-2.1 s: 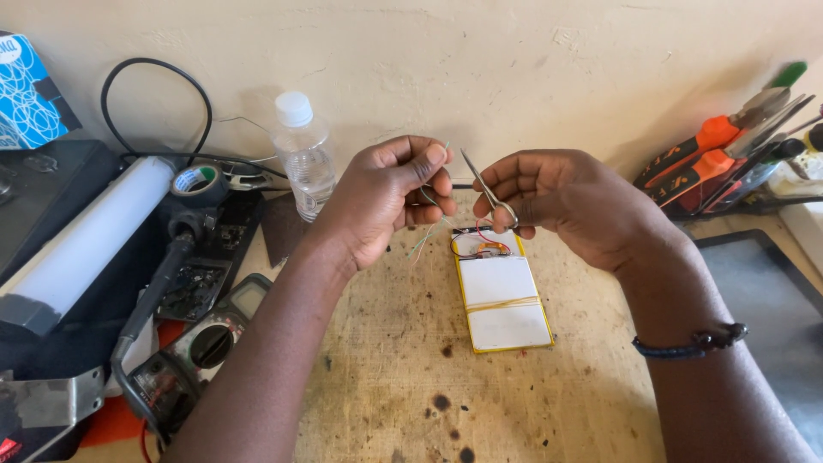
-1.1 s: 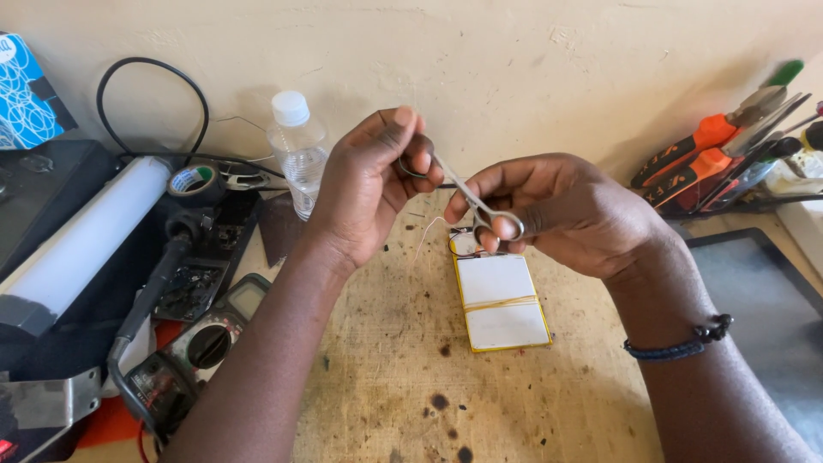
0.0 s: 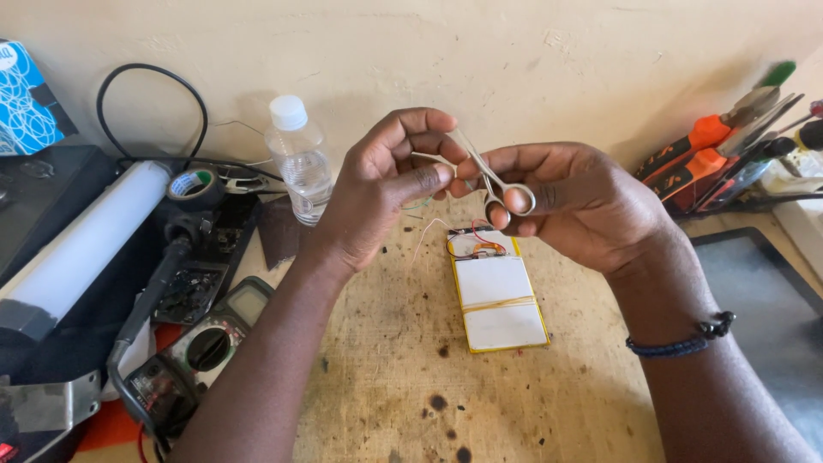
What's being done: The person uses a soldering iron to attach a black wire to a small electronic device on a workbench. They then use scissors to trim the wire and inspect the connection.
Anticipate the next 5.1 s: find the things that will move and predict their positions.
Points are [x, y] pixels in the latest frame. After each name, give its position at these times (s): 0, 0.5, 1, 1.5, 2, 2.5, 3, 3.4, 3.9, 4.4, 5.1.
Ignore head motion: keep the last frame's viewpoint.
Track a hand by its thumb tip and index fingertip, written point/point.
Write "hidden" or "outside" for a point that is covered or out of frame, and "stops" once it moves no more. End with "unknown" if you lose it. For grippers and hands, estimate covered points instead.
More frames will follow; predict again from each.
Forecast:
small steel scissors: [491, 179] [481, 177] [478, 188] [471, 193] [468, 194] [487, 184] [531, 216] [553, 252] stops
thin green wire: [420, 161] [433, 168] [445, 174] [442, 176] [442, 178] [441, 174] [403, 184] [393, 222] [373, 247] [353, 273] [353, 273]
short white wire: [437, 158] hidden hidden hidden hidden hidden hidden hidden hidden [511, 216] [512, 215]
left hand: [448, 173]/[452, 132] [470, 188]/[475, 168] [443, 163]/[452, 159] [442, 161]/[452, 162] [442, 161]/[450, 167] [439, 159]/[446, 161] [406, 124]/[416, 110] [429, 155]/[434, 142] [422, 199]/[430, 196] [399, 232]/[400, 238] [444, 230]/[438, 233]
right hand: [507, 201]/[468, 179] [506, 194]/[472, 170] [500, 206]/[472, 174] [492, 217]/[459, 183] [487, 223]/[457, 186] [502, 216]/[479, 178] [570, 220]/[527, 212] [551, 214]/[520, 217] [512, 233]/[498, 224] stops

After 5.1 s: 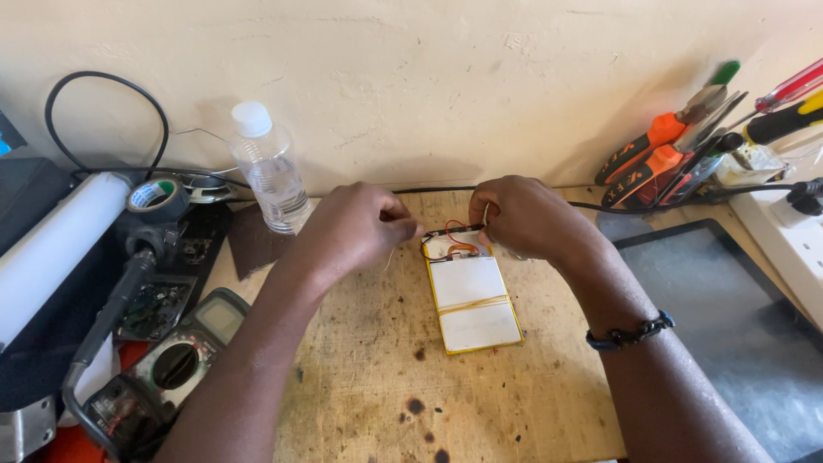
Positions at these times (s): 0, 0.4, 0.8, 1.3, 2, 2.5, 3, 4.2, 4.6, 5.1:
white and yellow battery pack with circuit board: [471, 288] [471, 288] [471, 288] [471, 288] [472, 287] [453, 262] [446, 256] [443, 255] [444, 266] [443, 267]
thin pale orange wire: [391, 255] [390, 267] [345, 261] stops
left hand: [419, 230]/[414, 234] [406, 253]/[418, 254] [346, 246]/[368, 246] [364, 205]/[381, 200] [429, 244]/[430, 236] [410, 190]/[418, 196] [413, 180]/[417, 185] [411, 181]/[414, 186] [418, 186]/[421, 191] [440, 211]/[439, 191]
right hand: [482, 233]/[477, 227] [481, 234]/[477, 227] [481, 238]/[474, 227] [481, 236]/[473, 227] [484, 234]/[474, 228] [490, 207]/[474, 188] [498, 198]/[480, 179] [501, 159]/[478, 181] [478, 176]/[463, 194] [471, 219]/[460, 196]

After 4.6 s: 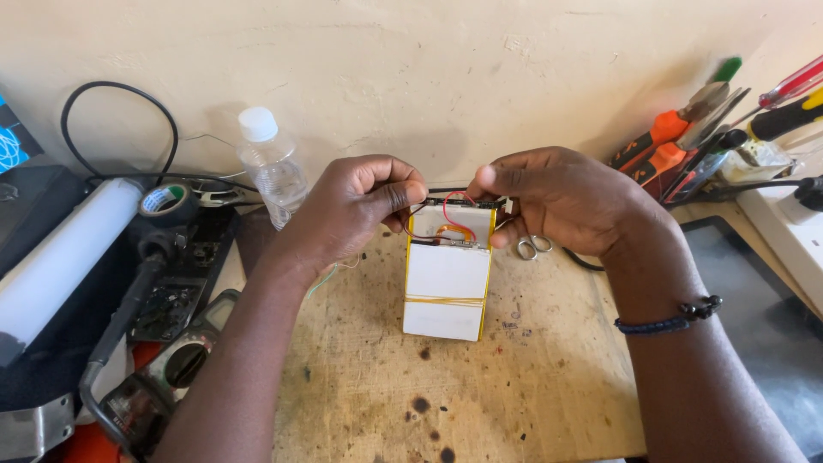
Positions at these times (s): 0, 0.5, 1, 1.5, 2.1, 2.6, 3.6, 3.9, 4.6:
white and yellow battery pack with circuit board: [447, 269] [446, 269] [447, 273] [446, 277] [442, 278] [442, 281] [433, 279] [429, 271] [421, 266]
left hand: [421, 189]/[424, 194] [443, 214]/[442, 194] [444, 216]/[445, 194] [442, 216]/[446, 196] [440, 217]/[446, 197] [441, 226]/[440, 199] [429, 209]/[435, 190] [423, 201]/[430, 183] [416, 194]/[428, 174]
right hand: [481, 178]/[466, 196] [474, 221]/[463, 198] [471, 200]/[466, 198] [466, 201]/[453, 210] [464, 210]/[456, 215] [458, 218]/[456, 217] [461, 209]/[449, 216] [465, 217]/[456, 216] [463, 204]/[452, 209]

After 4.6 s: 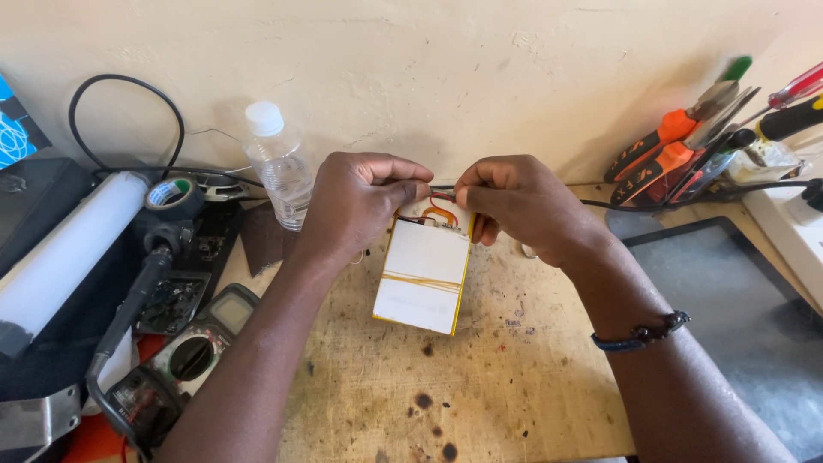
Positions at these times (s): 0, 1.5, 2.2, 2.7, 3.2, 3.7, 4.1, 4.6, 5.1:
white and yellow battery pack with circuit board: [424, 262] [410, 251] [419, 250] [419, 252] [447, 253] [450, 266] [459, 280] [466, 294] [466, 294]
short white wire: hidden hidden hidden hidden hidden hidden hidden [462, 225] [466, 195]
left hand: [420, 190]/[433, 170] [413, 179]/[425, 182] [411, 173]/[425, 174] [409, 178]/[424, 170] [422, 192]/[434, 182] [424, 193]/[436, 198] [428, 208]/[436, 215] [354, 198]/[372, 207] [345, 232]/[376, 251]
right hand: [467, 201]/[456, 205] [456, 193]/[446, 197] [445, 187]/[441, 193] [452, 211]/[451, 180] [467, 194]/[464, 178] [472, 199]/[465, 189] [477, 202]/[466, 198] [479, 210]/[462, 220] [488, 187]/[471, 190]

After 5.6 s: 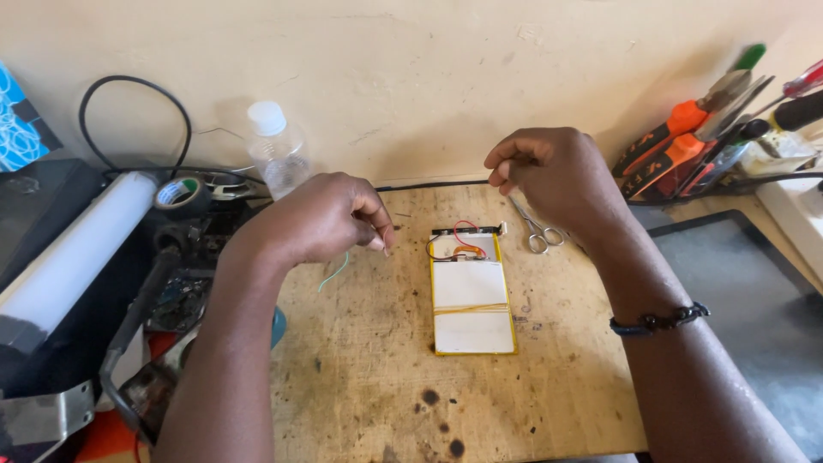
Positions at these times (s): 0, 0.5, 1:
left hand: [380, 251]/[390, 248] [362, 268]/[390, 250] [387, 279]/[400, 266]

